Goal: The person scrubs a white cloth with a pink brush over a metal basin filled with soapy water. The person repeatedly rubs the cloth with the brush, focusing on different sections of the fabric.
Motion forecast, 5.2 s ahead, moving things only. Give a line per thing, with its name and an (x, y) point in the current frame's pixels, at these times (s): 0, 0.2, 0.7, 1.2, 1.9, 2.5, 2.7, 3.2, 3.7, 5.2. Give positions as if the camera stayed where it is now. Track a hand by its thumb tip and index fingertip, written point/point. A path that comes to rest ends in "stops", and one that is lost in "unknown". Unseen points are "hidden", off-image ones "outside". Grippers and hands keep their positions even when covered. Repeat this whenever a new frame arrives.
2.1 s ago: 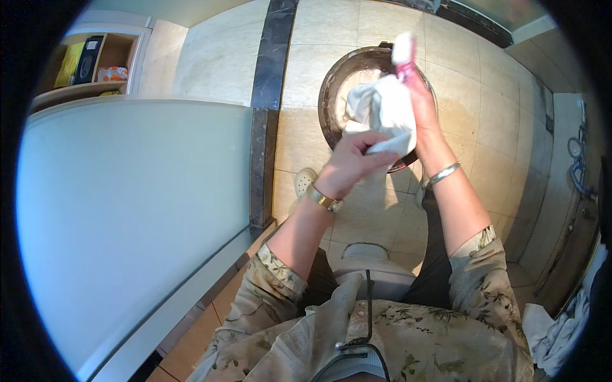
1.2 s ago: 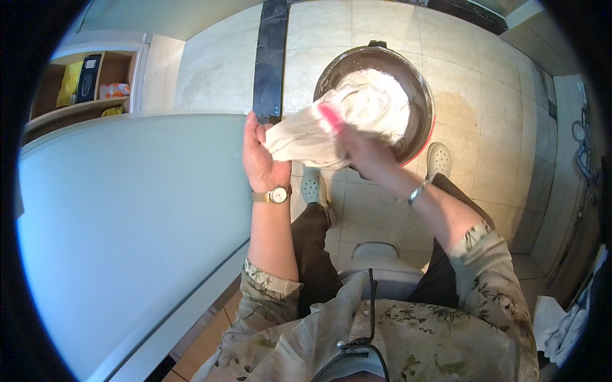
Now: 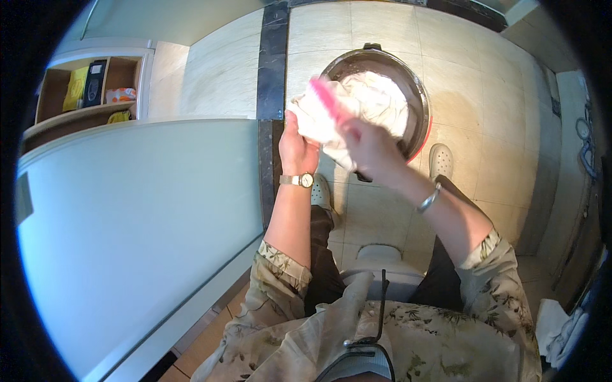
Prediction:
pink scrub brush: (328, 101) (334, 94) (314, 127) (328, 107) (331, 109) (321, 133) (343, 100) (328, 132) (342, 103) (325, 128)
white cloth: (356, 103) (362, 102) (355, 112) (356, 109) (359, 103) (354, 111) (338, 129) (360, 111) (336, 132) (361, 111)
left hand: (289, 110)/(309, 102) (302, 108)/(323, 97) (302, 110)/(320, 102) (301, 111)/(318, 103) (298, 108)/(320, 99) (299, 116)/(324, 109) (312, 117)/(334, 109) (303, 117)/(323, 107) (306, 110)/(336, 104) (308, 115)/(319, 115)
right hand: (344, 138)/(341, 123) (346, 124)/(343, 101) (334, 151)/(331, 137) (339, 140)/(332, 124) (337, 129)/(339, 102) (330, 146)/(328, 130) (344, 113)/(349, 84) (336, 145)/(333, 128) (347, 117)/(347, 89) (326, 140)/(324, 114)

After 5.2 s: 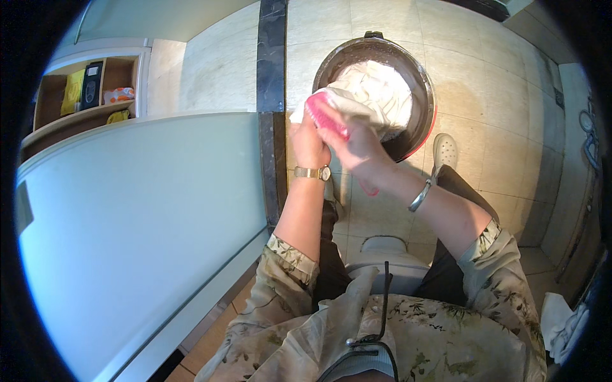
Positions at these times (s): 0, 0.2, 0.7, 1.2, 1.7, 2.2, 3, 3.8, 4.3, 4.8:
pink scrub brush: (324, 117) (325, 122) (338, 102) (324, 133) (341, 95) (332, 109) (319, 139) (340, 103) (347, 95) (315, 141)
left hand: (307, 105)/(317, 105) (309, 100)/(321, 109) (310, 103)/(334, 99) (294, 102)/(327, 97) (287, 102)/(336, 94) (281, 104)/(337, 96) (278, 103)/(332, 96) (278, 104)/(334, 97) (282, 102)/(342, 98) (266, 110)/(321, 106)
right hand: (326, 130)/(323, 104) (326, 140)/(322, 115) (340, 122)/(338, 100) (328, 125)/(327, 98) (336, 120)/(337, 116) (335, 122)/(334, 108) (321, 143)/(319, 126) (339, 125)/(336, 118) (351, 120)/(348, 120) (321, 140)/(319, 123)

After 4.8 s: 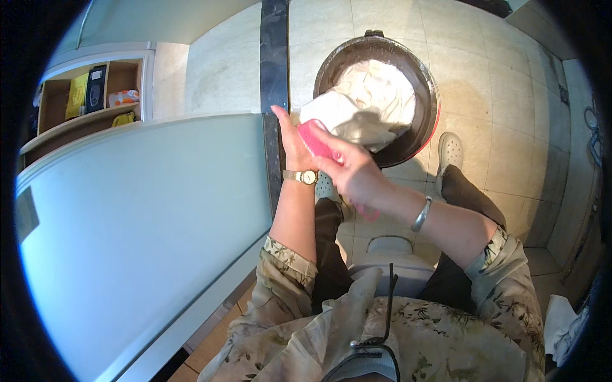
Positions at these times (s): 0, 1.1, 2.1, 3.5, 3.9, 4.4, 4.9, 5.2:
pink scrub brush: (318, 141) (357, 91) (324, 139) (336, 133) (340, 121) (324, 137) (354, 90) (354, 91)
white cloth: (358, 107) (341, 116) (362, 107) (364, 108) (370, 105) (363, 108) (339, 120) (338, 119)
left hand: (269, 111)/(325, 106) (307, 103)/(335, 99) (281, 102)/(334, 96) (301, 109)/(324, 105) (313, 111)/(344, 106) (298, 109)/(330, 103) (300, 108)/(335, 100) (302, 106)/(337, 97)
right hand: (324, 141)/(322, 124) (344, 111)/(345, 95) (332, 138)/(335, 117) (335, 139)/(340, 113) (338, 128)/(341, 106) (329, 132)/(335, 106) (346, 108)/(346, 100) (344, 107)/(345, 96)

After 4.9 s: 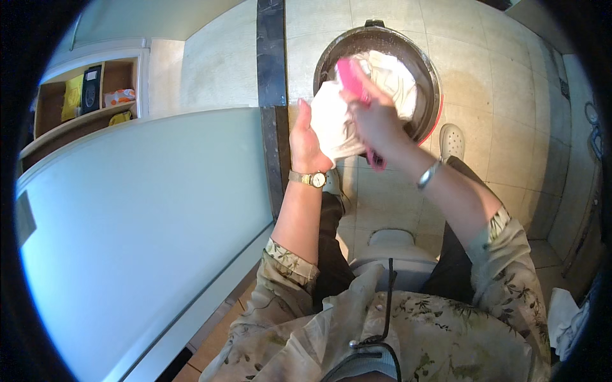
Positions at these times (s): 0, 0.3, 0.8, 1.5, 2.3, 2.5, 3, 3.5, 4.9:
pink scrub brush: (351, 82) (351, 82) (338, 107) (343, 90) (318, 139) (328, 117) (331, 107) (310, 152) (331, 105)
white cloth: (337, 113) (336, 112) (365, 93) (368, 88) (357, 102) (362, 99) (361, 97) (355, 107) (358, 96)
left hand: (296, 101)/(332, 92) (298, 99)/(334, 90) (299, 101)/(337, 93) (281, 101)/(342, 94) (298, 112)/(315, 108) (302, 106)/(325, 101) (307, 110)/(331, 99) (296, 110)/(321, 97) (295, 102)/(330, 92)
right hand: (344, 100)/(344, 92) (342, 99)/(342, 88) (334, 121)/(342, 113) (343, 116)/(345, 100) (318, 148)/(316, 120) (326, 132)/(327, 106) (331, 124)/(332, 106) (313, 153)/(308, 122) (340, 122)/(339, 114)

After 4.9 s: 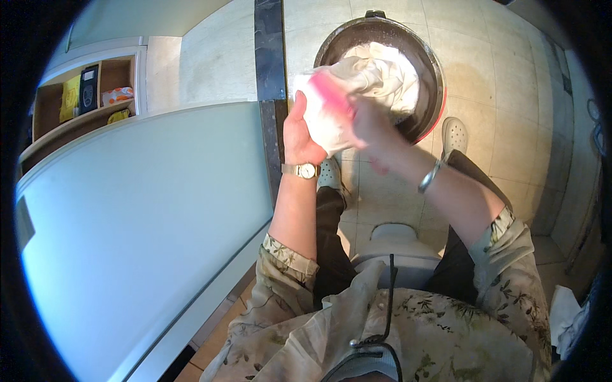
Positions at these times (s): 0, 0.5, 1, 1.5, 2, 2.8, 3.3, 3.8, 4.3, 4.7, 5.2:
pink scrub brush: (331, 95) (320, 126) (342, 82) (334, 101) (313, 151) (335, 99) (362, 84) (377, 60) (308, 127) (331, 81) (308, 129)
white cloth: (359, 86) (353, 89) (328, 105) (357, 87) (348, 98) (357, 86) (335, 97) (342, 97) (351, 92) (356, 83) (352, 93)
left hand: (294, 93)/(330, 82) (287, 94)/(323, 85) (294, 90)/(326, 81) (287, 94)/(317, 82) (284, 94)/(315, 83) (289, 89)/(317, 77) (294, 89)/(323, 77) (304, 87)/(320, 79) (295, 96)/(315, 87) (297, 94)/(322, 82) (289, 96)/(315, 83)
right hand: (340, 112)/(339, 104) (326, 122)/(324, 101) (345, 113)/(346, 108) (336, 121)/(338, 107) (319, 149)/(310, 121) (333, 114)/(334, 112) (345, 101)/(365, 69) (363, 76)/(375, 44) (319, 144)/(317, 117) (335, 113)/(336, 95) (325, 148)/(312, 124)

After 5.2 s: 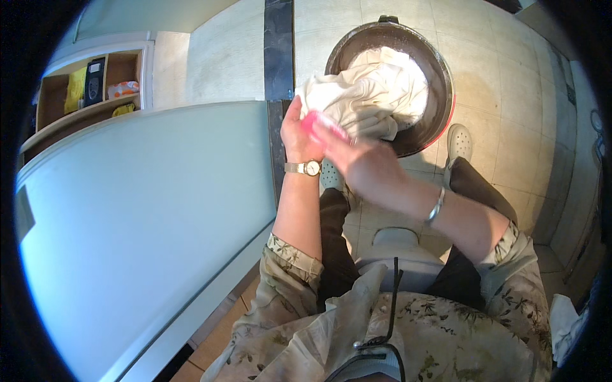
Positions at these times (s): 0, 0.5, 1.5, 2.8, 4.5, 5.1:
pink scrub brush: (320, 129) (323, 101) (316, 134) (351, 75) (335, 85) (340, 85)
white cloth: (363, 95) (363, 94) (360, 96) (347, 110) (364, 86) (368, 87)
left hand: (301, 95)/(327, 84) (299, 93)/(324, 82) (293, 98)/(321, 84) (289, 91)/(348, 82) (324, 103)/(338, 89) (322, 104)/(340, 90)
right hand: (336, 148)/(324, 124) (339, 129)/(330, 105) (333, 153)/(324, 126) (353, 90)/(350, 77) (350, 121)/(343, 95) (348, 113)/(350, 114)

